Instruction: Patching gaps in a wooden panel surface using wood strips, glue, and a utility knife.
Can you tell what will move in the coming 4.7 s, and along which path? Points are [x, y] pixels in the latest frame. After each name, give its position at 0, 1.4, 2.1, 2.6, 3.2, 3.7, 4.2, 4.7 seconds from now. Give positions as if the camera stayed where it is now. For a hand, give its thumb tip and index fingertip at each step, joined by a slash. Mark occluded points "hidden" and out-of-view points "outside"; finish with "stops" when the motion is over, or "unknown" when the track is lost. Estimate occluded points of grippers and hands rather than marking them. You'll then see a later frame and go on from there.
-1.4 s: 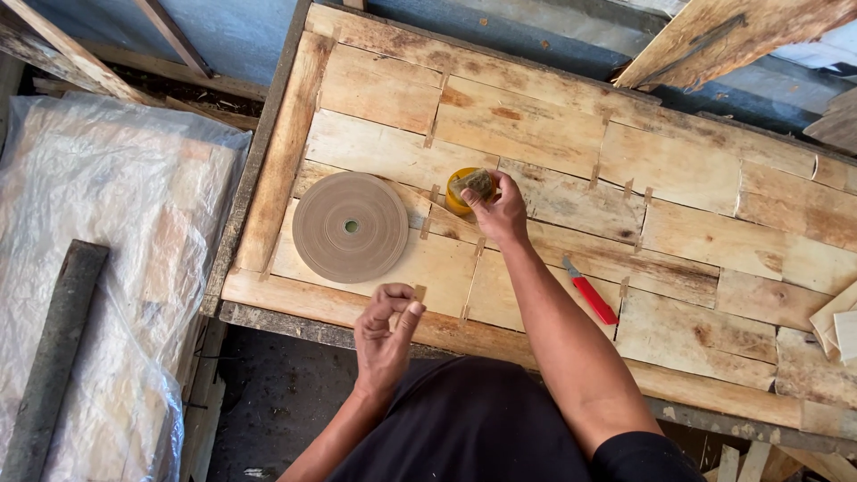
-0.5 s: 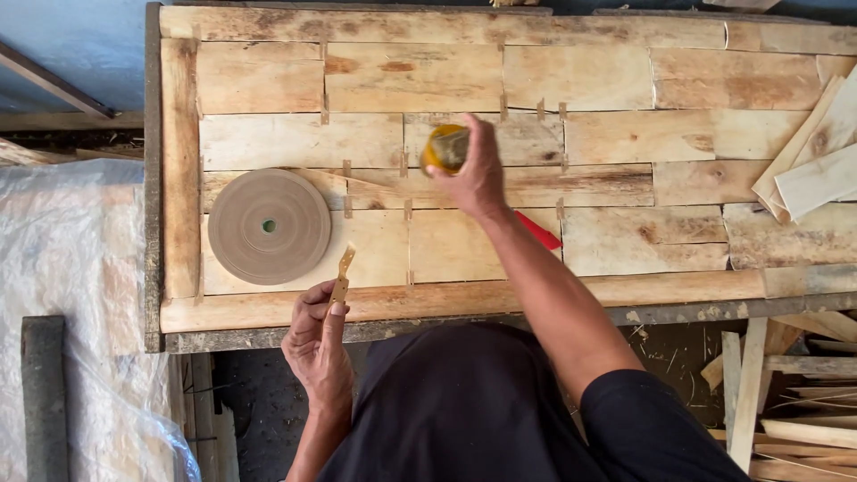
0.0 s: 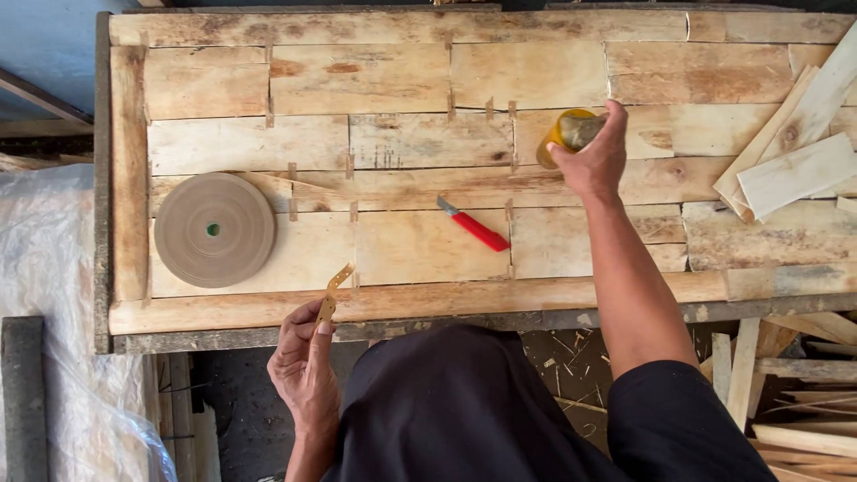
yellow bottle with sponge top: [569, 137] [598, 172] stops
strip of brown paper tape: [333, 288] [411, 243] [415, 251] [411, 246] [405, 247] [402, 248] [399, 237] [385, 243]
left hand: [327, 323]/[333, 326] [402, 275]/[409, 278] [402, 272]/[407, 277] [397, 274]/[402, 281] [396, 275]/[400, 281] [394, 274]/[397, 284] [376, 284]/[380, 291] [406, 270]/[369, 257]
right hand: [549, 146]/[606, 99] [563, 233]/[570, 232] [495, 228]/[493, 230] [443, 226]/[429, 229] [432, 236]/[433, 229] [422, 235]/[429, 224] [447, 204]/[451, 189] [423, 219]/[429, 217]

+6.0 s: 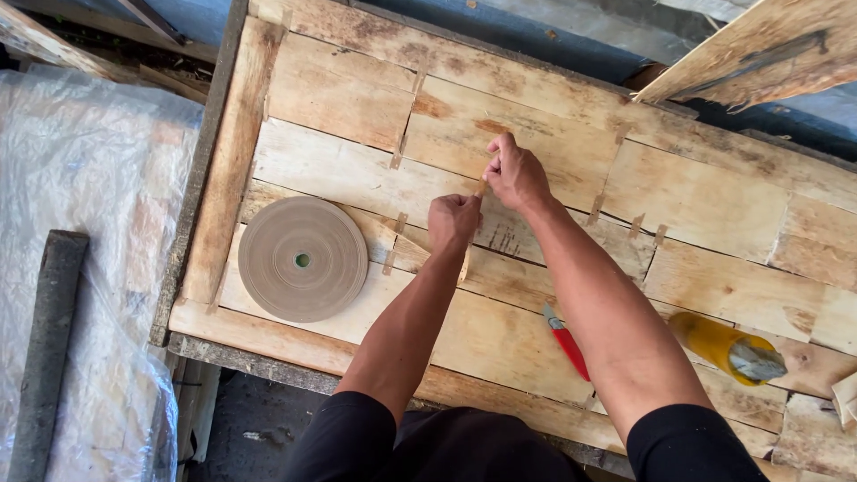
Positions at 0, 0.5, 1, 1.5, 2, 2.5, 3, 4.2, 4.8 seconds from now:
red utility knife: [568, 344] [568, 344] [568, 344] [568, 344] [568, 344] [568, 344] [568, 344] [566, 336] [587, 363]
strip of brown paper tape: [479, 191] [480, 190] [479, 187] [482, 182] [475, 186] [465, 225] [432, 284] [365, 367] [385, 406]
left hand: [479, 193]/[479, 213] [477, 190]/[476, 205] [477, 191]/[475, 204] [477, 192]/[478, 207] [478, 191]/[473, 203] [518, 231]/[511, 234] [407, 276]/[409, 271] [347, 357]/[352, 354] [374, 396]/[378, 390]
right hand: [488, 174]/[495, 148] [485, 169]/[491, 144] [483, 172]/[497, 145] [485, 164]/[508, 145] [472, 187]/[501, 144] [475, 185]/[499, 144] [477, 203]/[495, 148] [560, 357]/[581, 339] [586, 379]/[601, 362]

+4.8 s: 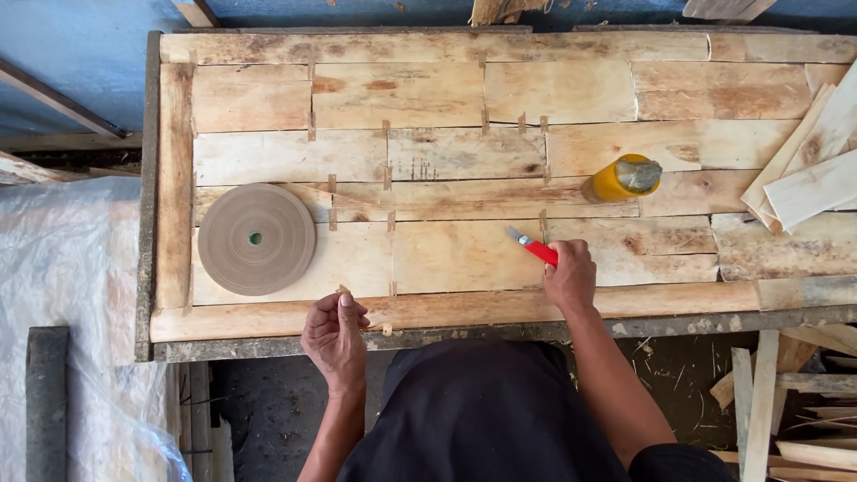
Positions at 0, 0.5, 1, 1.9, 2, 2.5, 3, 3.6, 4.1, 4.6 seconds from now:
yellow bottle with sponge top: [625, 178] [625, 178] [625, 178] [515, 130] [510, 130] [495, 141] stops
red utility knife: [538, 249] [557, 260] [550, 246] stops
strip of brown paper tape: [359, 307] [394, 292] [422, 312] [462, 375] [454, 381] [428, 360] [507, 300] [628, 316] [706, 303] [703, 272]
left hand: [345, 297]/[350, 297] [393, 291]/[394, 293] [427, 316]/[428, 318] [429, 375]/[426, 370] [417, 380]/[415, 377] [397, 350]/[398, 349] [507, 313]/[506, 315] [638, 330]/[635, 325] [709, 314]/[705, 308] [690, 272]/[685, 267]
right hand: [546, 268]/[551, 247] [558, 276]/[563, 255] [571, 201]/[624, 171] [480, 154]/[498, 124] [476, 155]/[494, 122] [478, 177]/[507, 126] [521, 297]/[503, 282] [622, 317]/[614, 299] [708, 301]/[713, 283] [716, 268]/[738, 264]

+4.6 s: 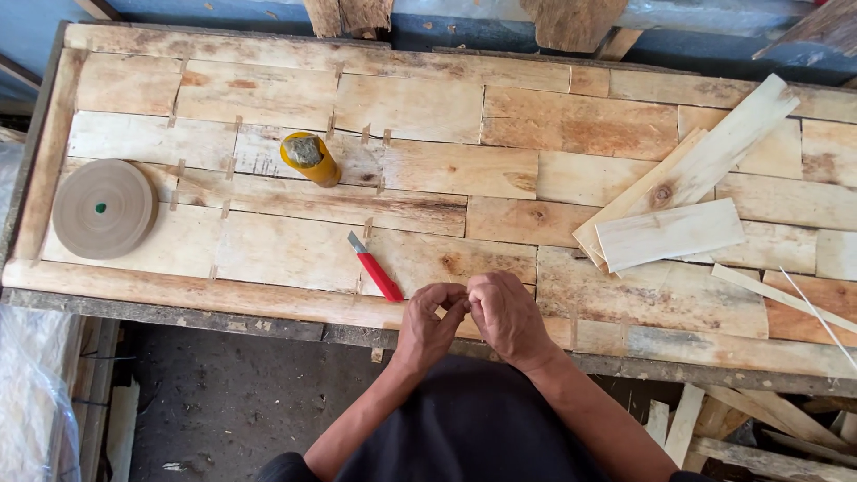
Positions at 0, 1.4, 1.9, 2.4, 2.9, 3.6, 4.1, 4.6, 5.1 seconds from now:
strip of brown paper tape: [466, 301] [465, 293] [468, 241] [464, 237] [463, 235] [461, 231] [463, 240] [447, 256] [443, 255]
left hand: [467, 302]/[465, 296] [473, 277]/[473, 283] [466, 237]/[466, 252] [462, 235]/[460, 247] [461, 235]/[460, 245] [458, 237]/[458, 247] [461, 232]/[456, 246] [482, 244]/[480, 254] [438, 250]/[443, 251]
right hand: [473, 298]/[477, 295] [490, 258]/[491, 236] [466, 220]/[466, 202] [463, 215]/[462, 200] [459, 218]/[461, 202] [459, 206]/[478, 195] [459, 233]/[475, 198] [458, 238]/[475, 200] [460, 244]/[472, 203]

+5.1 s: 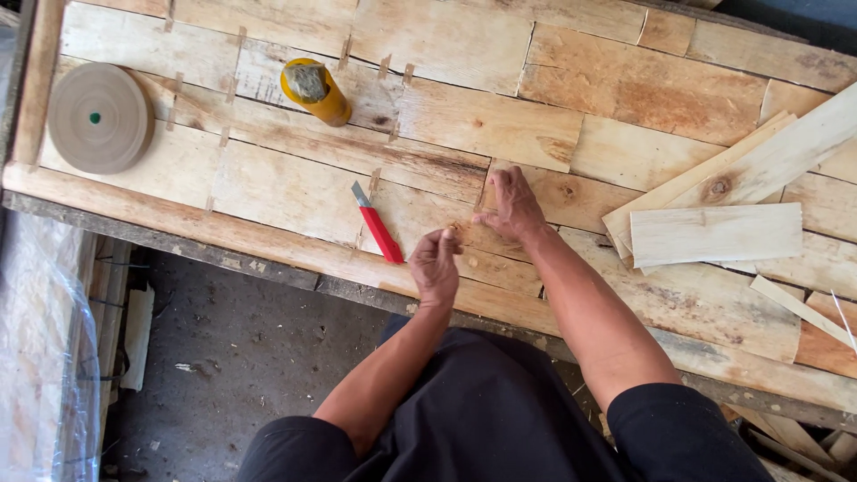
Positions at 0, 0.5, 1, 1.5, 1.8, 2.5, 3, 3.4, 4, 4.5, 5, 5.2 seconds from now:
strip of brown paper tape: [453, 237] [444, 281] [474, 290] [475, 292] [459, 297] [498, 225] [496, 190] stops
left hand: [448, 231]/[453, 232] [443, 256]/[442, 245] [477, 297]/[474, 293] [468, 297]/[473, 281] [470, 307]/[460, 255] [495, 231]/[493, 239] [495, 190]/[490, 211] [495, 188]/[489, 203] stops
right hand: [473, 222]/[493, 178] [477, 230]/[472, 216] [480, 286]/[480, 268] [479, 291]/[486, 288] [485, 288]/[496, 283] [513, 217]/[514, 190] [498, 170]/[504, 152] [494, 168]/[499, 153] [498, 163]/[499, 153] [498, 163]/[521, 143] [497, 170]/[518, 151] [493, 183]/[517, 150]

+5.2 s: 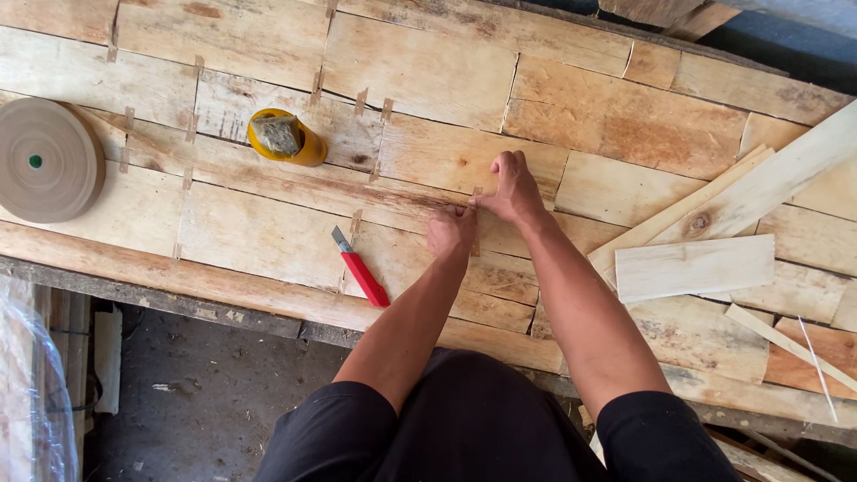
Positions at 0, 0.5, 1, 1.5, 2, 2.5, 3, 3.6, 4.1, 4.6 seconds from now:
strip of brown paper tape: [473, 205] [475, 216] [472, 290] [445, 318] [464, 309] [466, 311] [502, 215] [502, 137] stops
left hand: [474, 205]/[466, 218] [485, 211]/[489, 221] [483, 266]/[481, 268] [455, 281]/[456, 285] [469, 314]/[469, 310] [476, 301]/[466, 278] [500, 212]/[496, 225] [500, 142]/[496, 161] [497, 139]/[493, 154] [498, 139]/[494, 153]
right hand: [473, 202]/[497, 168] [472, 207]/[498, 171] [472, 222]/[495, 172] [476, 260]/[470, 247] [471, 307]/[481, 293] [479, 303]/[490, 294] [518, 199]/[530, 181] [506, 120]/[514, 104] [502, 115]/[509, 98] [497, 120]/[508, 92]

